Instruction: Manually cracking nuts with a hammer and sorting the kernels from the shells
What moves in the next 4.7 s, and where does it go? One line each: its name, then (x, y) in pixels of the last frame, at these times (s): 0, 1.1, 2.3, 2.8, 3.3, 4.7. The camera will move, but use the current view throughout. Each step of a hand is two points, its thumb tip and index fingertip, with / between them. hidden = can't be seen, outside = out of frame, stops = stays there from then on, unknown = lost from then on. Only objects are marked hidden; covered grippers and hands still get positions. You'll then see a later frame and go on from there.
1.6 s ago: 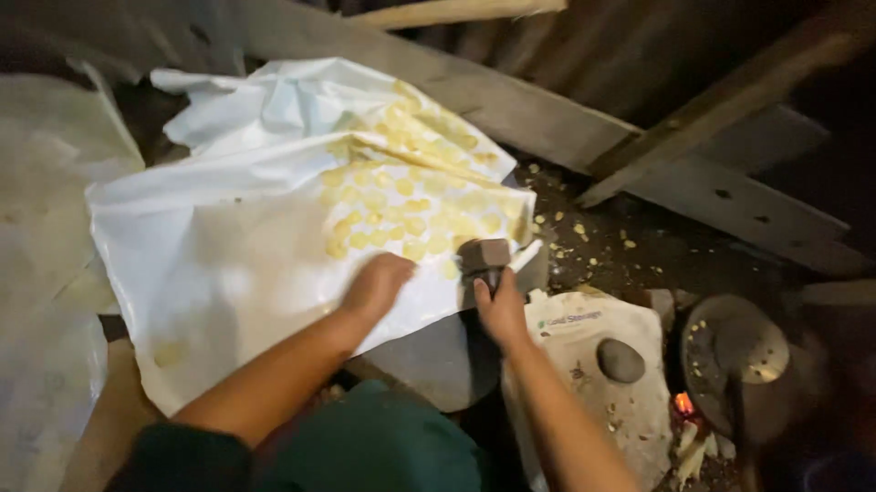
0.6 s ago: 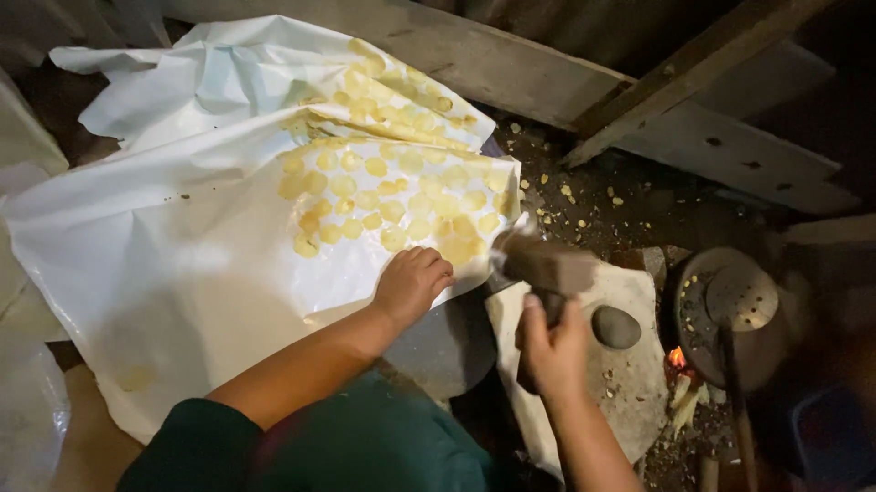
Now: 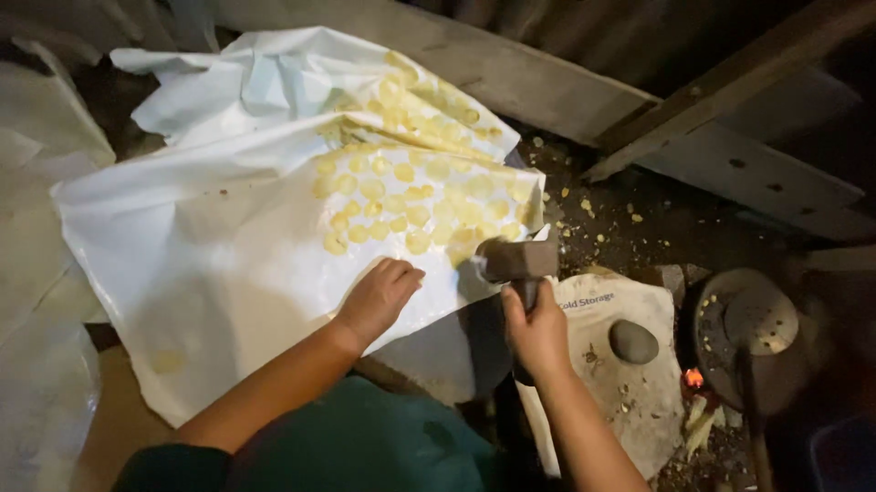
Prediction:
metal hammer with dark handle: (521, 271) (496, 264) (468, 254) (495, 240) (431, 248) (493, 279)
left hand: (420, 286)/(421, 282) (409, 276)/(410, 268) (387, 287)/(393, 280) (400, 269)/(400, 233) (362, 263)/(373, 239) (350, 289)/(354, 234)
right hand: (503, 296)/(525, 301) (479, 301)/(503, 300) (450, 279)/(474, 282) (469, 271)/(485, 266) (427, 273)/(451, 273) (676, 371)/(684, 366)

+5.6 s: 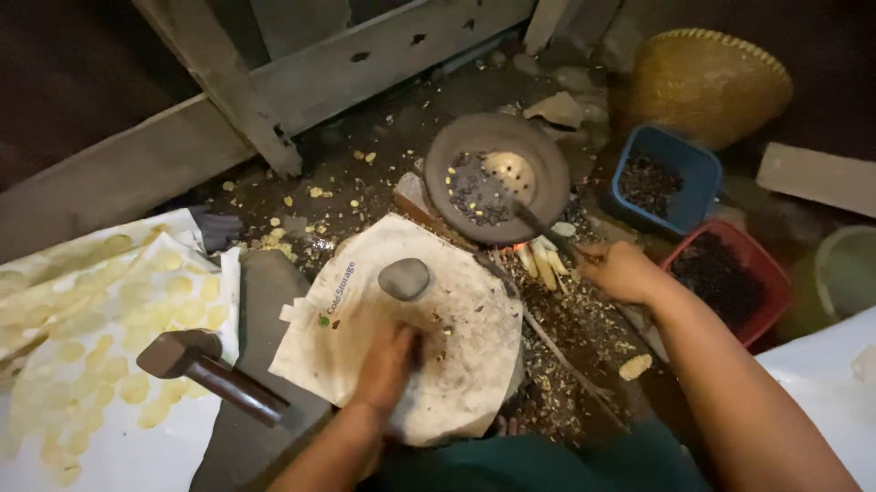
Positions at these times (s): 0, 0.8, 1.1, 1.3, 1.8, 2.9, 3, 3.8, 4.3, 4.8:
long-handled perforated ladle: (534, 221) (542, 220) (543, 207) (542, 204) (556, 195) (538, 226) (536, 229) (536, 231) (522, 235) (527, 232)
small batch of roasted nuts: hidden hidden hidden hidden hidden hidden hidden (501, 173) (490, 188) (475, 188)
left hand: (413, 346)/(419, 329) (436, 339)/(437, 316) (446, 340)/(448, 328) (443, 343)/(433, 332) (436, 339)/(423, 338) stops
right hand: (571, 266)/(585, 259) (585, 264)/(588, 257) (577, 273)/(570, 243) (581, 284)/(570, 247) (582, 265)/(581, 233) (579, 272)/(577, 257) (580, 270)/(576, 255) (570, 276)/(568, 260) stops

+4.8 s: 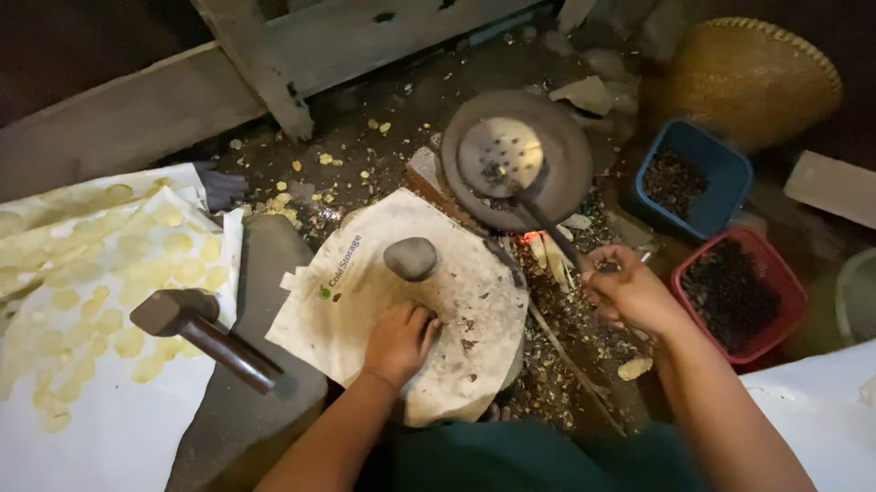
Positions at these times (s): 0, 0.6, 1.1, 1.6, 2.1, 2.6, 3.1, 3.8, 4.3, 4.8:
long-handled perforated ladle: (545, 223) (545, 222) (536, 230) (504, 265) (541, 208) (531, 209) stops
round grey stone: (411, 258) (411, 258) (411, 258) (411, 258) (411, 258) (411, 258) (470, 281) (470, 304) (424, 307) (440, 300)
small batch of roasted nuts: (495, 172) (493, 172) (482, 186) (454, 233) (428, 278) (403, 321) hidden hidden (401, 310) (404, 297)
left hand: (439, 321)/(429, 319) (439, 323)/(428, 319) (434, 320)/(413, 297) (434, 320)/(394, 286) (428, 318)/(430, 305) (383, 300)/(383, 283) (433, 318)/(428, 313) (422, 316)/(414, 305) (407, 324)/(399, 304) (413, 302)/(400, 291)
right hand: (586, 276)/(590, 260) (591, 282)/(594, 260) (596, 307)/(597, 277) (603, 361)/(599, 318) (579, 263)/(578, 261) (510, 281)/(497, 263) (454, 289)/(462, 262) (454, 312)/(462, 285) (422, 324)/(418, 295) (435, 320)/(431, 290)

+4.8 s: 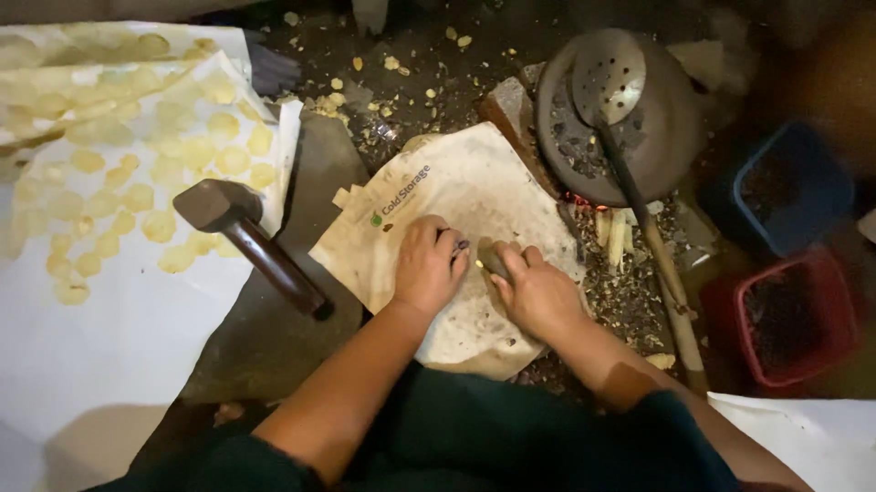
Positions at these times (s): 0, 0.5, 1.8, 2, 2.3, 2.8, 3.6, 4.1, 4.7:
round grey stone: (495, 260) (475, 249) (514, 264) (514, 264) (514, 264) (514, 264) (508, 257) (460, 234) (477, 220)
left hand: (467, 256)/(457, 241) (446, 241)/(448, 224) (92, 469)/(107, 442) outside outside/(0, 413) outside (403, 271)/(398, 271) (439, 274)/(434, 261) (449, 235)/(443, 227)
right hand: (495, 283)/(494, 249) (478, 268)/(476, 233) (714, 391)/(706, 368) outside (622, 335)/(616, 301) (610, 402)/(595, 361) (501, 280)/(504, 238) (464, 258)/(463, 223) (470, 239)/(476, 206)

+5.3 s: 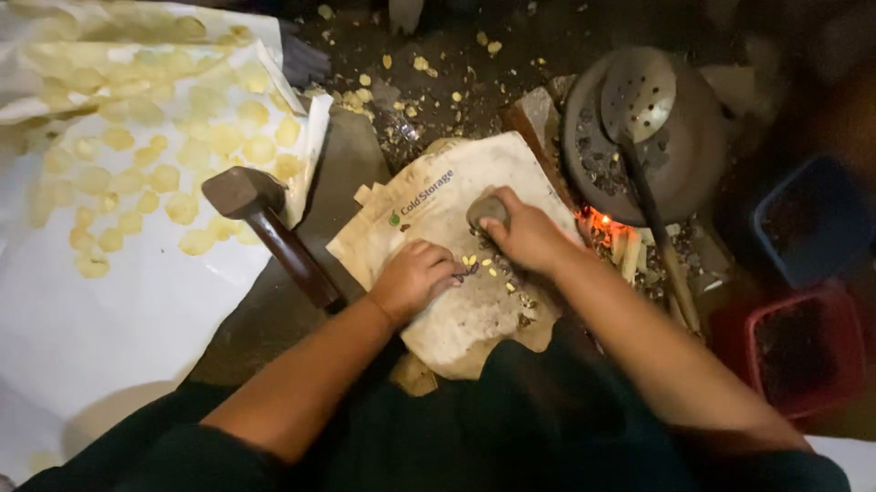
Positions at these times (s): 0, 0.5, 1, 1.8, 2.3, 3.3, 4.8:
long-handled perforated ladle: (649, 202) (649, 202) (649, 202) (649, 202) (649, 202) (649, 202) (748, 195)
round grey stone: (487, 213) (545, 239) (508, 229) (557, 243) (541, 256) (525, 243) (545, 284)
small batch of roasted nuts: (474, 265) (485, 261) (482, 258) (514, 274) (494, 256) (501, 264) (507, 260)
left hand: (461, 280)/(457, 271) (468, 286)/(465, 281) (471, 232)/(474, 209) (518, 256)/(510, 256) (482, 266)/(477, 252) (485, 269)/(493, 239) (482, 271)/(489, 240)
right hand: (484, 224)/(491, 200) (539, 250)/(548, 222) (504, 249)/(515, 220) (549, 255)/(563, 230) (536, 262)/(548, 238) (525, 261)/(535, 230) (735, 291)/(759, 246)

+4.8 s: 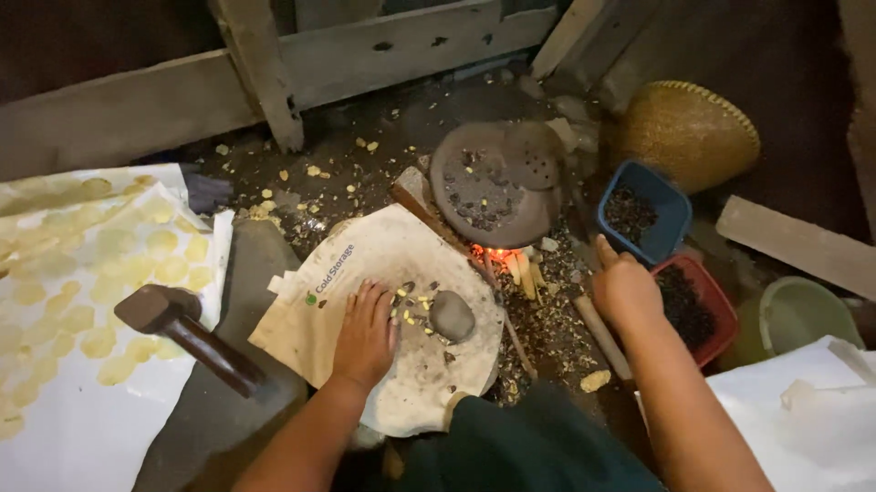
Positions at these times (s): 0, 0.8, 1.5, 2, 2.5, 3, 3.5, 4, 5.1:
long-handled perforated ladle: (569, 205) (550, 213) (544, 245) (532, 239) (530, 240) (532, 236) (547, 252) (529, 249) (524, 257)
right hand: (595, 277)/(597, 239) (574, 289)/(576, 254) (590, 280)/(584, 273) (560, 270)/(563, 261) (560, 273)/(562, 263) (565, 276)/(566, 264) (577, 291)/(578, 279) (566, 283)/(567, 271) (560, 290)/(558, 279)

